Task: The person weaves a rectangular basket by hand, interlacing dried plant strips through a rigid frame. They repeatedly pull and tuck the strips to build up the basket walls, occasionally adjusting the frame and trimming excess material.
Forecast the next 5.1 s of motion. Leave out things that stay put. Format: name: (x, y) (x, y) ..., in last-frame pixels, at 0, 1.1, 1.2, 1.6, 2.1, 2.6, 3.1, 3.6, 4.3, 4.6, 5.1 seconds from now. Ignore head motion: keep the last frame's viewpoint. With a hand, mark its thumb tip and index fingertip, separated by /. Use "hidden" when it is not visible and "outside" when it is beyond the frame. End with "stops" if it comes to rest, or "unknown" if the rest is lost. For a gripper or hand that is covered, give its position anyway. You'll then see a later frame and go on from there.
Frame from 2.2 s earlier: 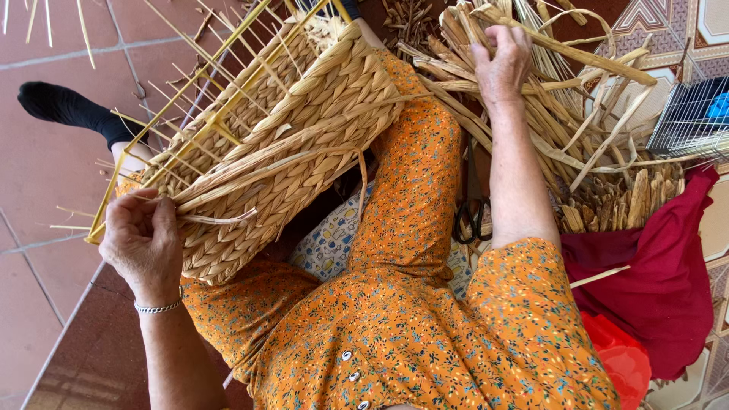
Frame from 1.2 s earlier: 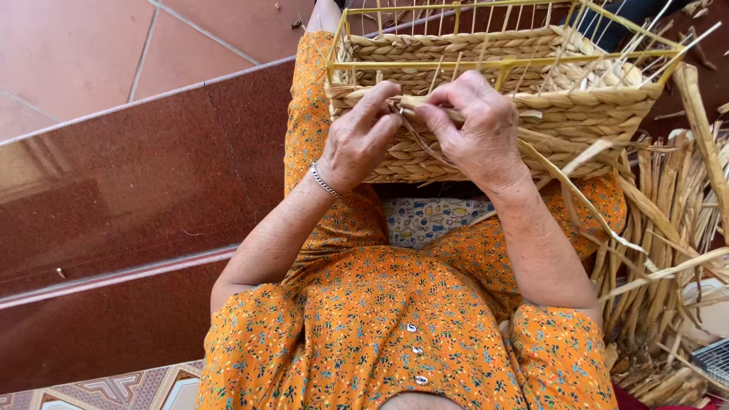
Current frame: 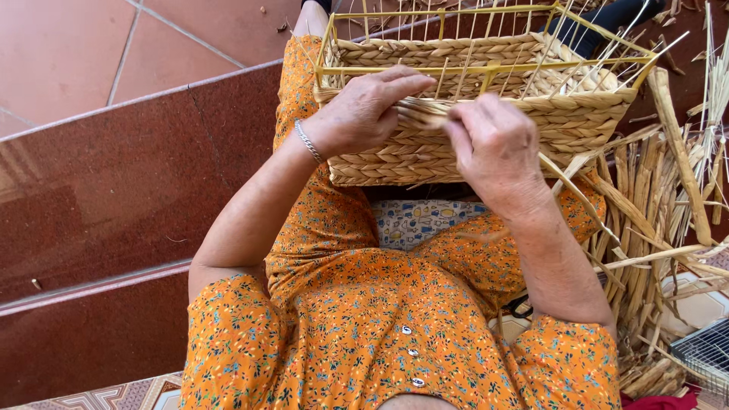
dried plant strip: (564, 182) (463, 130) (464, 131) hidden hidden hidden hidden hidden hidden hidden hidden
left hand: (393, 111)/(430, 79) (419, 85)/(420, 62) (417, 81)/(424, 56) (406, 124)/(437, 83) (431, 110)/(430, 96) (438, 82)/(434, 63) (442, 83)/(457, 64) (457, 122)/(451, 105) (446, 81)/(443, 57) (437, 83)/(448, 57) (431, 73)/(451, 53)
right hand: (441, 124)/(452, 118) (459, 112)/(472, 110) (470, 118)/(487, 113) (470, 107)/(481, 103) (480, 93)/(491, 95) (473, 118)/(487, 136) (459, 141)/(468, 113) (467, 96)/(474, 93) (471, 107)/(483, 109) (532, 121)/(547, 130) (545, 166)/(552, 167)

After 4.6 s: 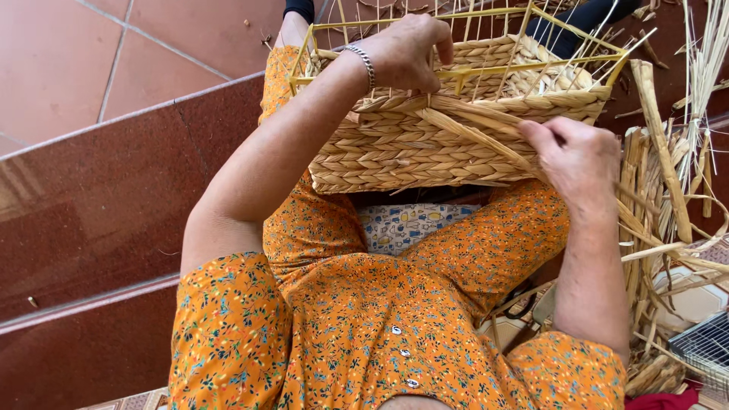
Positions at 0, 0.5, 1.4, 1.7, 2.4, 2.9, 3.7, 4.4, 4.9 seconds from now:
rectangular woven basket with yellow wire frame: (453, 105) (455, 98) (438, 119) (433, 119) (436, 110) (435, 114) (432, 117) (439, 106) (430, 105)
left hand: (430, 85)/(441, 61) (424, 76)/(443, 58) (416, 72)/(438, 64) (417, 103)/(424, 105) (384, 15)/(373, 9) (404, 69)/(386, 89) (461, 98)/(470, 104) (402, 14)/(411, 8) (385, 80)/(377, 73)
right hand: (522, 122)/(537, 132) (536, 167)/(542, 168) (427, 125)/(432, 114) (434, 134)/(439, 130) (415, 135)/(413, 117) (418, 136)/(413, 116) (506, 103)/(511, 98) (508, 52)/(507, 43) (514, 114)/(542, 110)

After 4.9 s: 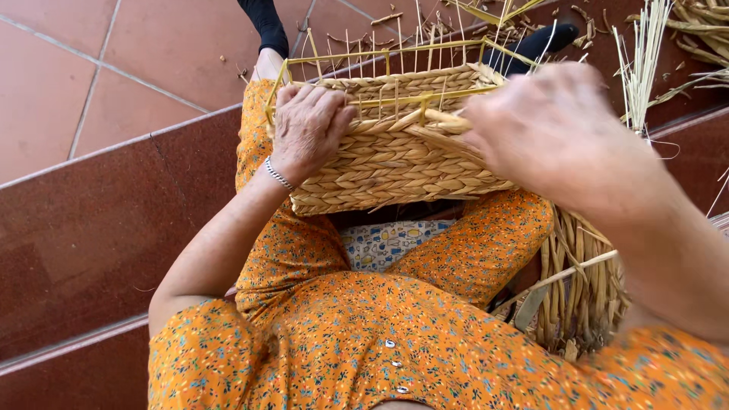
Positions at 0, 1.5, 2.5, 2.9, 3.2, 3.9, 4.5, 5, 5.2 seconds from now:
rectangular woven basket with yellow wire frame: (399, 131) (402, 129) (410, 116) (410, 116) (410, 116) (407, 105) (401, 105) (405, 109) (408, 106)
dried plant strip: hidden (562, 208) (498, 197) (472, 220) (681, 149) (430, 201) (441, 218) (461, 134) (544, 161)
left hand: (354, 111)/(346, 105) (330, 89)/(320, 93) (482, 206)/(494, 191) (474, 235)/(479, 224) (408, 151)/(420, 136) (395, 148)/(409, 128) (399, 135)/(410, 116) (413, 116)/(424, 104) (429, 136)/(429, 118)
right hand: (473, 136)/(499, 131) (581, 218)/(583, 220) (471, 286)/(469, 277) (489, 197)/(488, 177) (627, 164)/(620, 150) (427, 121)/(438, 122) (420, 119)/(430, 116) (471, 142)/(477, 128) (458, 124)/(463, 123)

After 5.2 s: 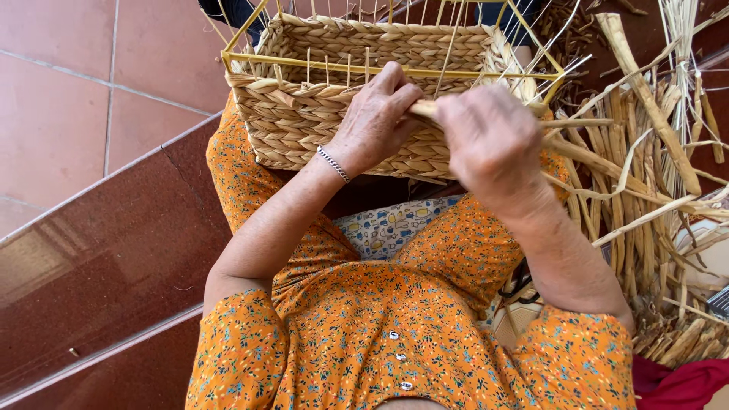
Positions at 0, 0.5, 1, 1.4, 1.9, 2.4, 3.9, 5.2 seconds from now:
left hand: (419, 121)/(416, 102) (400, 123)/(403, 121) (405, 91)/(426, 59) (412, 100)/(415, 97) (416, 98)/(415, 94) (444, 136)/(429, 116) (426, 125)/(463, 91) (446, 97)/(459, 82)
right hand: (445, 106)/(450, 104) (444, 98)/(481, 102) (437, 142)/(462, 135) (470, 136)/(477, 120) (483, 111)/(510, 109) (518, 82)/(518, 99) (494, 112)/(500, 105) (497, 126)/(502, 120)

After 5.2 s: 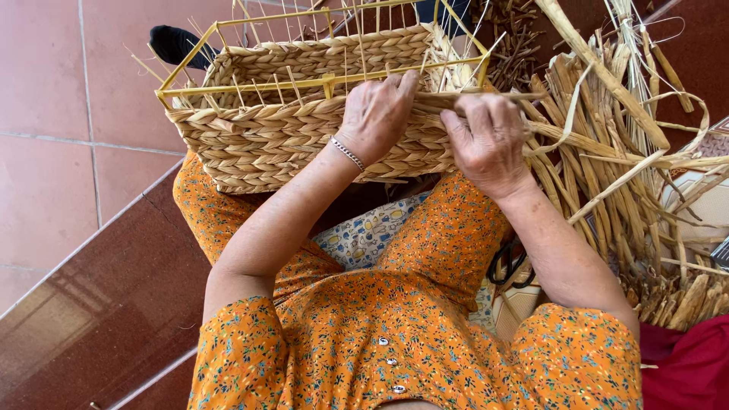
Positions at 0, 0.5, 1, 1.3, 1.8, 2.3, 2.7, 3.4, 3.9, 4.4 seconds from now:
rectangular woven basket with yellow wire frame: (325, 105) (325, 103) (325, 104) (322, 104) (317, 103) (321, 105) (327, 105) (348, 103) (352, 94) (335, 97)
dried plant strip: hidden hidden hidden hidden hidden hidden hidden (593, 156) (596, 154) (618, 163)
left hand: (392, 96)/(401, 79) (411, 125)/(412, 109) (408, 122)/(411, 116) (411, 88)/(411, 86) (414, 89)/(424, 75) (433, 103)/(435, 82) (427, 114)/(421, 109) (434, 81)/(430, 78) (430, 101)/(433, 91) (428, 106)/(429, 100)
right hand: (440, 113)/(443, 106) (438, 94)/(446, 95) (425, 98)/(455, 84) (439, 116)/(457, 117) (455, 144)/(459, 126) (470, 81)/(468, 69) (442, 92)/(476, 85) (520, 215)/(524, 217) (580, 80)/(583, 91) (532, 101)/(537, 99)

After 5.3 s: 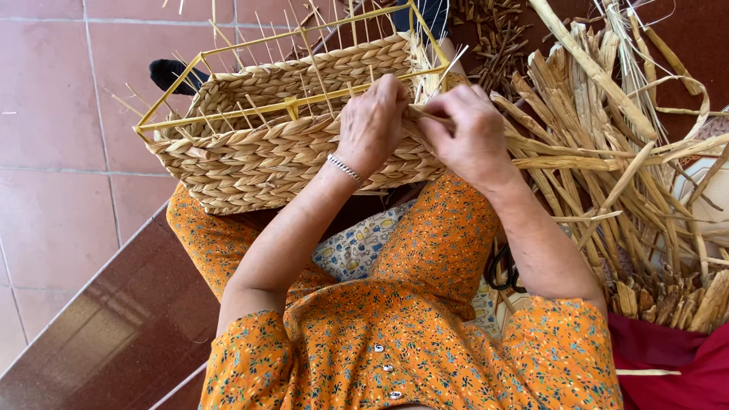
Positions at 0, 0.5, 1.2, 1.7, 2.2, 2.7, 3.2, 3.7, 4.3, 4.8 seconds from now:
dried plant strip: (558, 162) (553, 161) (562, 145) (581, 159) (580, 160) (587, 172) (576, 154) (587, 68) (612, 122) (618, 85)
left hand: (400, 100)/(397, 97) (404, 101)/(411, 75) (426, 128)/(409, 111) (412, 125)/(415, 115) (422, 89)/(415, 61) (410, 106)/(427, 81) (423, 89)/(416, 80) (421, 85)/(407, 82) (421, 85)/(413, 89) (420, 83)/(408, 78)
right hand: (422, 120)/(430, 115) (445, 140)/(455, 139) (449, 69)/(444, 62) (428, 97)/(454, 82) (448, 105)/(462, 107) (469, 141)/(472, 116) (451, 99)/(462, 92) (595, 54)/(638, 18) (705, 220)/outside (492, 89)/(493, 77)

